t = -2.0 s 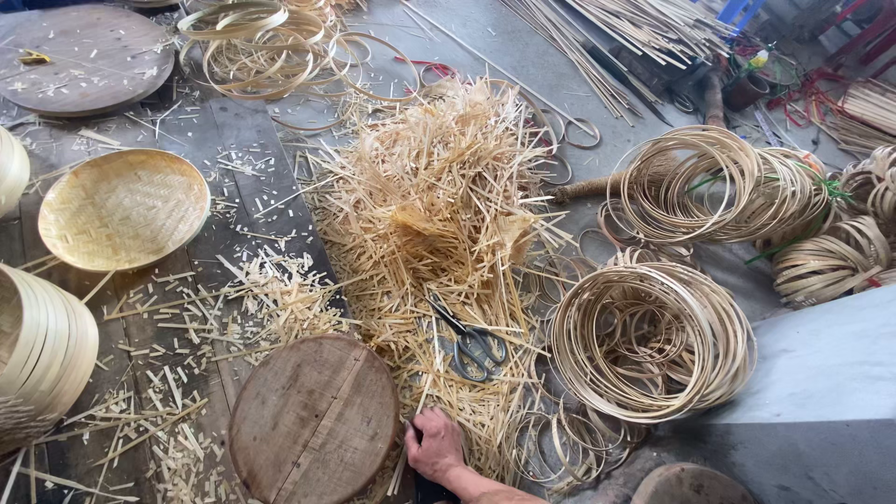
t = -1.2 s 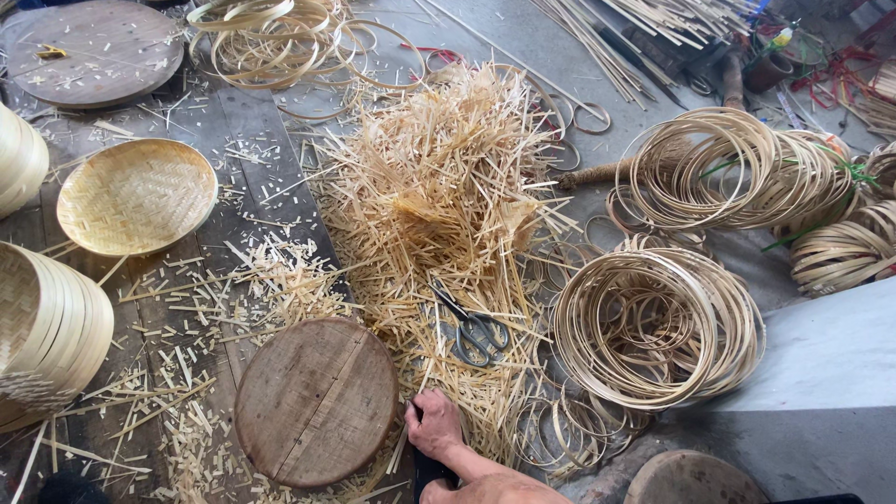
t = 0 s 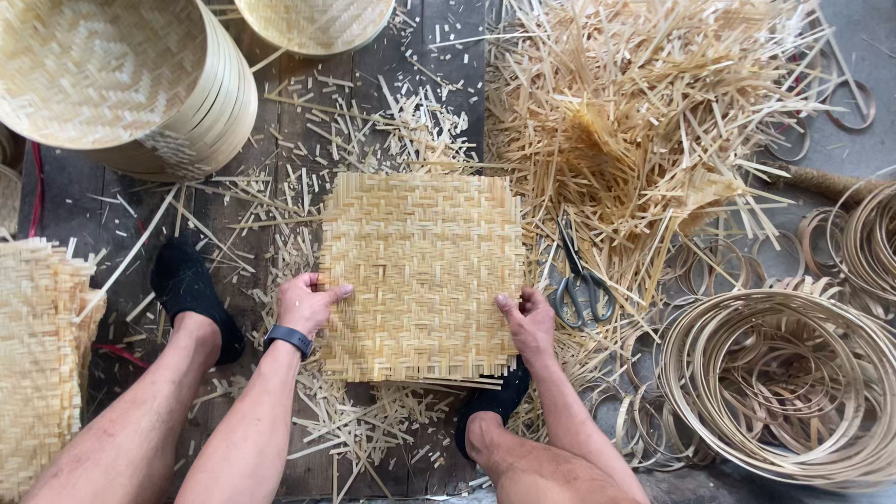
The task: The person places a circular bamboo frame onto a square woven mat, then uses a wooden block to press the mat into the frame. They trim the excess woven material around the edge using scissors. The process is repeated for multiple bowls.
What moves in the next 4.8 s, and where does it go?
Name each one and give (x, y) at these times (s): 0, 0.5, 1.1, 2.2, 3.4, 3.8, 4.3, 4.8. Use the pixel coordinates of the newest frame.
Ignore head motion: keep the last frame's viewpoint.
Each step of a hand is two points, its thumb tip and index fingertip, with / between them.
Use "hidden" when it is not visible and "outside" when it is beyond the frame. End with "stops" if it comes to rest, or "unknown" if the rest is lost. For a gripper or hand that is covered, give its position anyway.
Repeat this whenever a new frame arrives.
woven bamboo mat: (423, 276) (446, 265) (426, 262) (424, 282) (432, 271) (429, 268) (437, 264) (437, 264)
left hand: (350, 291)/(332, 284) (381, 305)/(379, 311) (362, 289)/(349, 297) (353, 290)/(340, 285) (349, 271)/(334, 266) (355, 268)/(318, 254) (350, 255)/(293, 242) (359, 242)/(313, 225)
right hand: (496, 298)/(516, 289) (420, 316)/(424, 274) (422, 318)/(426, 275) (506, 295)/(524, 280) (512, 295)/(528, 289) (664, 446)/(706, 423) (739, 471)/(750, 451) (817, 472)/(825, 469)

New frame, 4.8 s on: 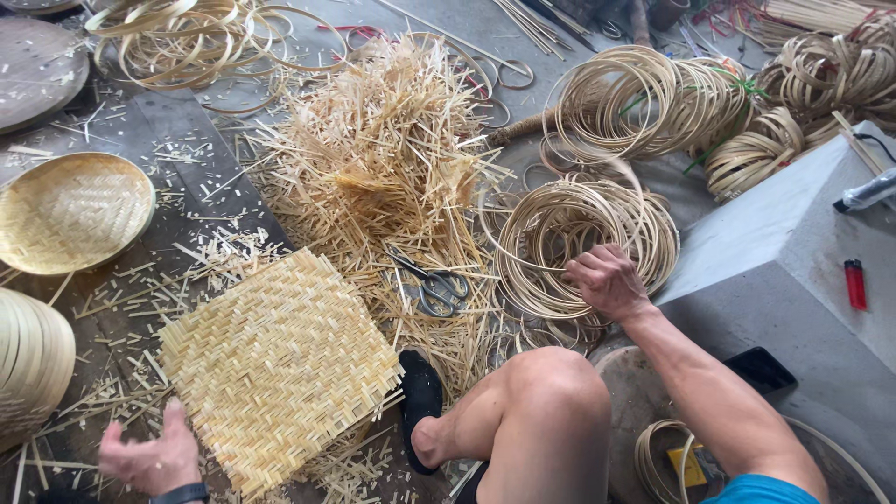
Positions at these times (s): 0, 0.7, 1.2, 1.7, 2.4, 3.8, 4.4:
circular bamboo hoop frame: (560, 231) (295, 356) (343, 438) (287, 379) (234, 384) (250, 381) (242, 376)
left hand: (181, 406)/(124, 428) (164, 342)/(203, 338) (169, 344)/(219, 401) (124, 376)/(180, 374) (19, 406)/(52, 424) (173, 438)/(157, 439) (161, 433)/(146, 430)
right hand: (568, 276)/(570, 270) (277, 333)/(245, 282) (230, 388)/(221, 385) (270, 267)/(267, 249) (295, 249)/(274, 241) (311, 324)/(317, 311) (308, 321)/(313, 314)

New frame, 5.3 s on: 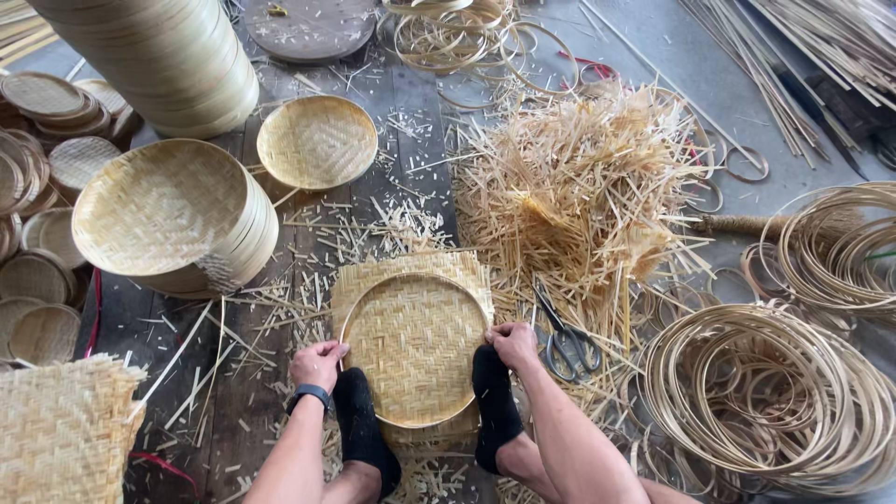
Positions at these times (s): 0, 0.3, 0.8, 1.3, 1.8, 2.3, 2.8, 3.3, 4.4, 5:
woven bamboo mat: (414, 344) (414, 344) (419, 337) (425, 329) (408, 332) (408, 343) (389, 333) (394, 351) (414, 367) (423, 333)
circular bamboo hoop frame: (416, 350) (419, 350) (424, 359) (425, 354) (408, 354) (410, 361) (400, 351) (410, 360) (414, 369) (422, 349)
left hand: (345, 347)/(335, 346) (359, 331)/(346, 320) (408, 289)/(416, 279) (402, 287)/(418, 274) (404, 273)/(403, 281) (408, 271)/(395, 285) (362, 256)/(361, 258) (336, 307)/(344, 336) (328, 341)/(336, 362) (314, 319)/(338, 322)
right hand: (488, 335)/(493, 332) (469, 339)/(482, 321) (391, 429)/(388, 390) (391, 413)/(391, 380) (423, 271)/(421, 275) (455, 286)/(458, 314) (365, 262)/(380, 262) (340, 286)/(369, 280) (483, 340)/(486, 345) (514, 309)/(486, 320)

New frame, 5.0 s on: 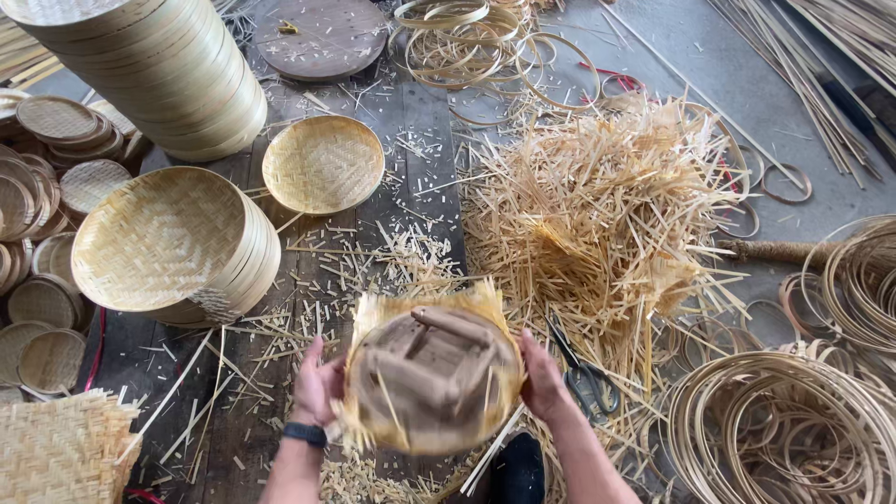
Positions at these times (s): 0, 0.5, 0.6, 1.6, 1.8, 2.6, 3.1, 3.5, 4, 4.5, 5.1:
woven bamboo mat: (427, 367) (417, 396) (416, 393) (415, 397) (409, 385) (411, 384) (415, 388) (416, 390) (412, 388) (415, 389) (423, 388)
round wooden mold block: (431, 375) (417, 396) (417, 394) (415, 400) (408, 386) (410, 385) (413, 388) (416, 390) (413, 388) (416, 390) (422, 395)
circular bamboo hoop frame: (431, 375) (417, 396) (417, 394) (415, 400) (409, 386) (410, 385) (413, 388) (416, 390) (413, 388) (416, 390) (422, 395)
dark metal scissors: (581, 372) (581, 372) (581, 372) (564, 383) (562, 390) (515, 385) (505, 376) (518, 377) (506, 367) (505, 373) (502, 380)
left hand: (322, 343)/(347, 343) (409, 384)/(364, 367) (408, 394)/(369, 368) (462, 386)/(416, 342) (453, 395)/(430, 344) (450, 407)/(443, 352) (441, 420)/(451, 366) (432, 432)/(458, 383) (449, 426)/(419, 364) (456, 420)/(434, 363) (448, 445)/(446, 380)
right hand: (529, 335)/(500, 344) (449, 384)/(458, 342) (432, 386)/(427, 339) (570, 410)/(588, 389) (556, 418)/(566, 410) (512, 389)/(536, 384) (509, 382)/(527, 370) (520, 383)/(538, 370) (514, 378)/(532, 362) (521, 383)/(536, 367) (518, 383)/(525, 368)

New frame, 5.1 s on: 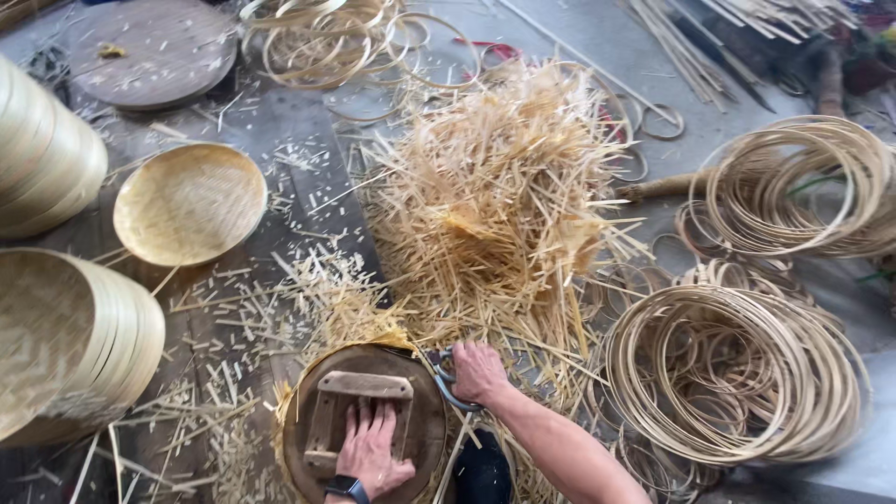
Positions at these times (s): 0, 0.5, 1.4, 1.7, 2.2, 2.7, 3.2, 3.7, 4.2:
woven bamboo mat: (364, 417) (360, 437) (346, 418) (349, 418) (354, 422) (342, 421) stops
round wooden mold block: (365, 424) (362, 440) (351, 421) (354, 422) (357, 427) (347, 427) (343, 424) stops
circular bamboo hoop frame: (365, 424) (362, 440) (351, 421) (354, 422) (357, 427) (347, 427) (343, 424) stops
dark metal scissors: (447, 375) (446, 377) (416, 357) (442, 364) (427, 366) (428, 373) (423, 367) stops
left hand: (405, 466)/(386, 400) (388, 482)/(384, 416) (407, 433)/(357, 377) (405, 454)/(372, 383) (395, 475)/(392, 390) (409, 405)/(349, 393) (408, 429)/(360, 392) (401, 449)/(368, 396) (391, 471)/(373, 405)
right hand: (461, 375)/(465, 357) (453, 377)/(465, 368) (449, 365)/(450, 345) (460, 375)/(466, 355) (459, 376)/(464, 365) (462, 382)/(467, 358) (450, 379)/(457, 354) (449, 371)/(451, 354) (443, 368)/(447, 348)

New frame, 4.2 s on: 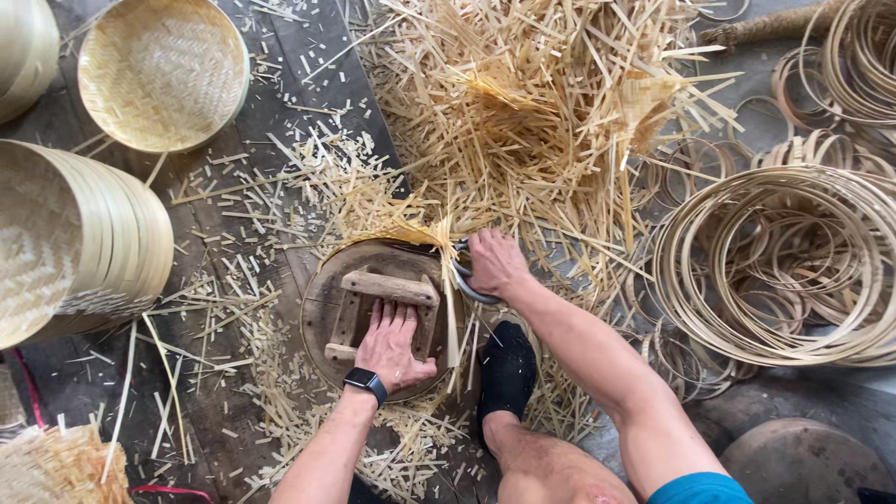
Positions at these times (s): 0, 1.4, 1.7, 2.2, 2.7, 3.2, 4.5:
dark metal scissors: (461, 263) (458, 250) (469, 231) (533, 224) stops
left hand: (430, 366)/(409, 305) (430, 338)/(383, 280) (426, 335)/(380, 279) (414, 242)/(403, 238) (399, 240)/(388, 248) (317, 292)/(306, 297) (345, 360)/(341, 362)
right hand: (481, 268)/(486, 246) (479, 263)/(495, 239) (491, 237)/(501, 238) (470, 293)/(477, 289) (451, 298)/(460, 298) (450, 311)/(457, 306) (442, 298)/(451, 285)

